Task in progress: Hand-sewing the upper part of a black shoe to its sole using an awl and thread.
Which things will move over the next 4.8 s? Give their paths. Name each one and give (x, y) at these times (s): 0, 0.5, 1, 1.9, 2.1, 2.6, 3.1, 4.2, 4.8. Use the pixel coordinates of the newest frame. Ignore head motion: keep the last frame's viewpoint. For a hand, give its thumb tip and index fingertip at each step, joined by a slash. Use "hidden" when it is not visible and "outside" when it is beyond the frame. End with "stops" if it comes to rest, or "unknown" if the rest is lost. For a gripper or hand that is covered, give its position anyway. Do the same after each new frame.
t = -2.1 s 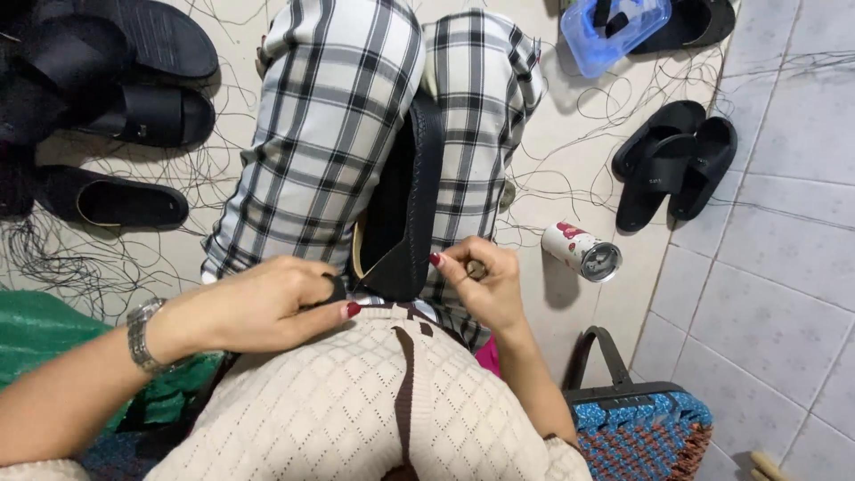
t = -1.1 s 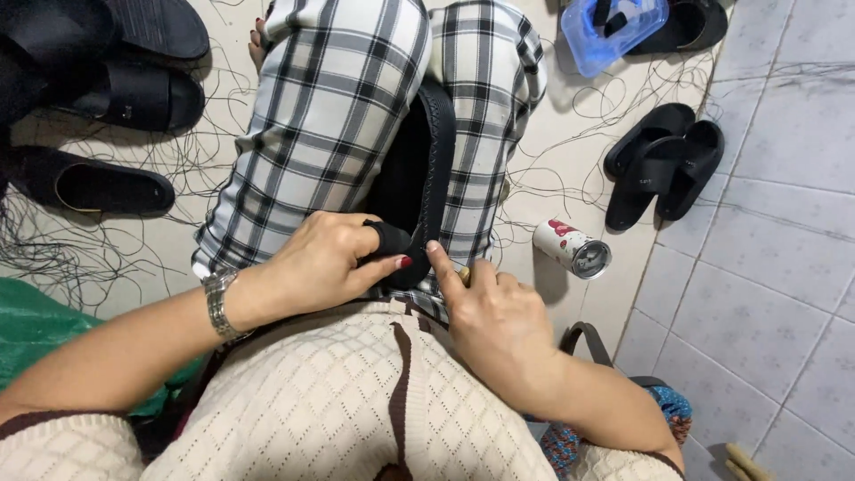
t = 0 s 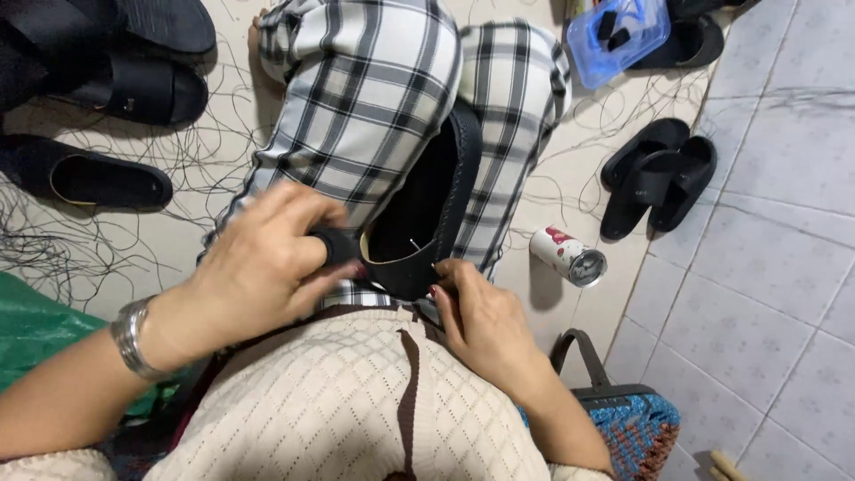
wooden-handled sewing awl: (442, 277) (453, 285) (480, 278) (566, 278) (479, 284) (462, 274) (477, 269) (457, 266) (468, 288)
black sewing thread: (385, 254) (418, 253) (410, 240) (503, 257) (432, 282) (350, 254) (399, 246) (377, 245) (414, 256)
left hand: (342, 261)/(319, 268) (386, 257)/(386, 257) (362, 241)/(383, 226) (333, 262)/(314, 261) (363, 324)/(362, 321) (257, 245)/(221, 271) (380, 269)/(366, 247) (336, 251)/(309, 258) (379, 265)/(378, 265)
right hand: (437, 293)/(440, 269) (468, 320)/(465, 268) (475, 281)/(483, 253) (613, 284)/(624, 254) (465, 291)/(459, 262) (451, 273)/(450, 262) (477, 283)/(446, 254) (455, 276)/(447, 252) (481, 309)/(457, 262)

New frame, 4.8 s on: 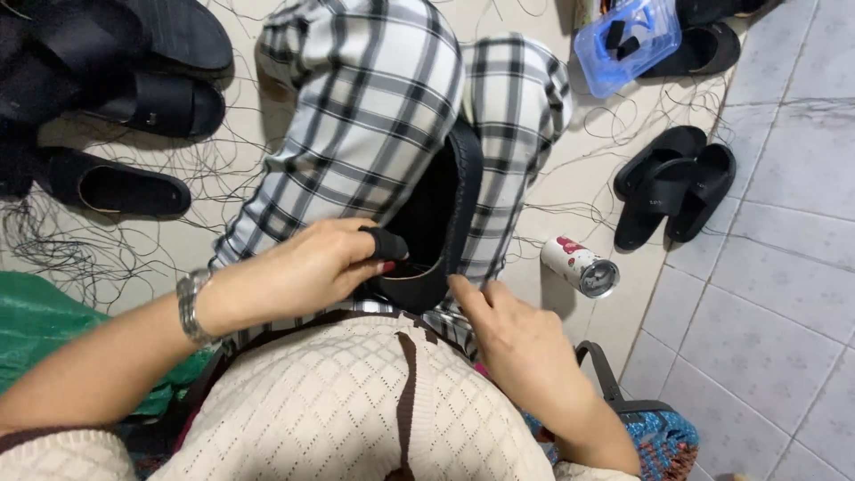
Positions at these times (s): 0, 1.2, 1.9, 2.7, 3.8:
black slide shoe with tan lining: (432, 218) (420, 203) stops
wooden-handled sewing awl: (470, 297) hidden (514, 281) (477, 274) (444, 265)
black sewing thread: (415, 265) (529, 258) (456, 269) (398, 245) (404, 252)
left hand: (380, 274)/(379, 274) (121, 153)/(129, 128) (379, 328)/(401, 306) (364, 260)/(339, 247) (366, 276)/(354, 273)
right hand: (483, 318)/(459, 271) (770, 246)/(778, 247) (483, 257)/(487, 271) (475, 287)/(441, 253) (456, 297)/(429, 258)

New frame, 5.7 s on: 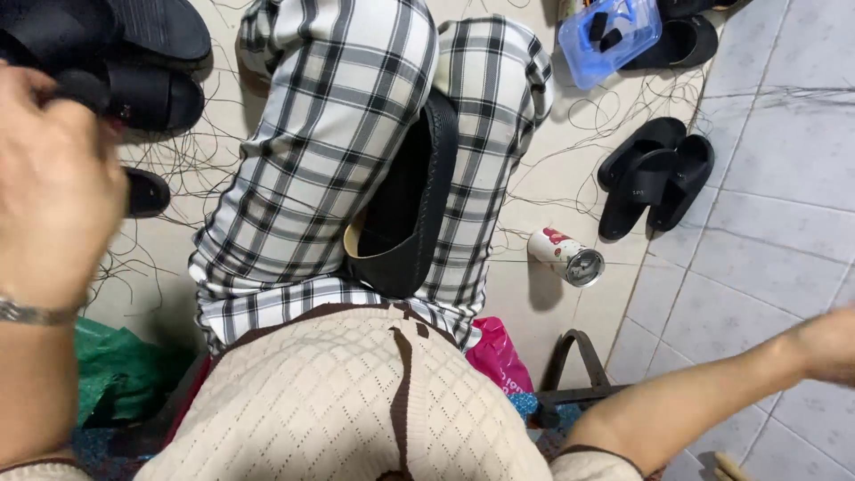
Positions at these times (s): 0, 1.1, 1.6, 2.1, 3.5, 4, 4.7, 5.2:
black slide shoe with tan lining: (406, 199) (406, 199) (406, 199) (406, 199) (407, 198) (464, 223) (415, 209) (406, 193)
wooden-handled sewing awl: hidden (459, 268) (453, 278) (465, 269) (435, 257) (514, 259) (464, 252) (430, 247)
black sewing thread: (508, 262) (365, 247) (374, 273) (348, 223) (404, 251) hidden hidden hidden
left hand: (136, 136)/(128, 130) (172, 167)/(146, 171) (334, 288)/(323, 306) (286, 158)/(265, 135) (388, 274)/(353, 277) (393, 300)/(394, 285) (367, 276)/(386, 262) (371, 258)/(364, 260)
right hand: (833, 266)/(837, 274) (462, 282)/(440, 244) (435, 285)/(442, 255) (461, 285)/(434, 249) (441, 271)/(422, 260) (486, 240)/(550, 174) (439, 232)/(468, 157) (448, 276)/(434, 257)

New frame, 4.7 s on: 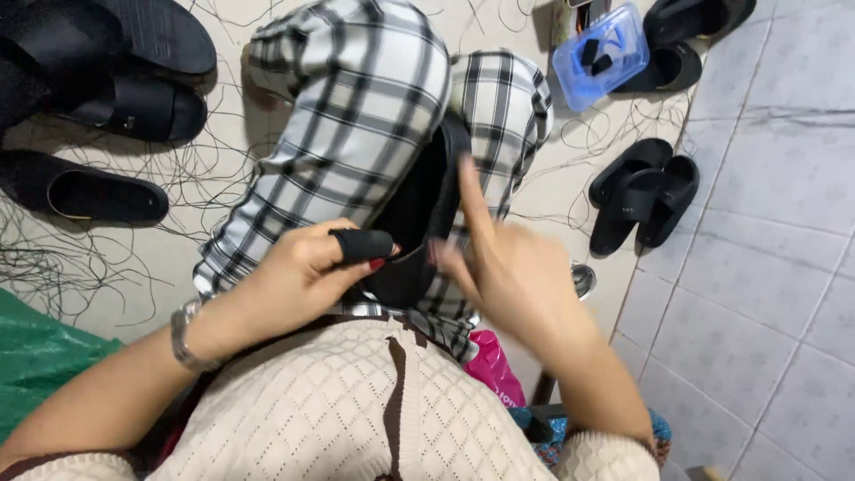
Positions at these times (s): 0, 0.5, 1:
black slide shoe with tan lining: (419, 214) (409, 197) (416, 204)
wooden-handled sewing awl: (466, 257) (433, 252) (433, 268)
left hand: (372, 278)/(391, 265) (376, 261)/(369, 263) (374, 251)/(369, 244)
right hand: (443, 236)/(474, 164) (450, 280)/(437, 261) (437, 277)/(433, 262)

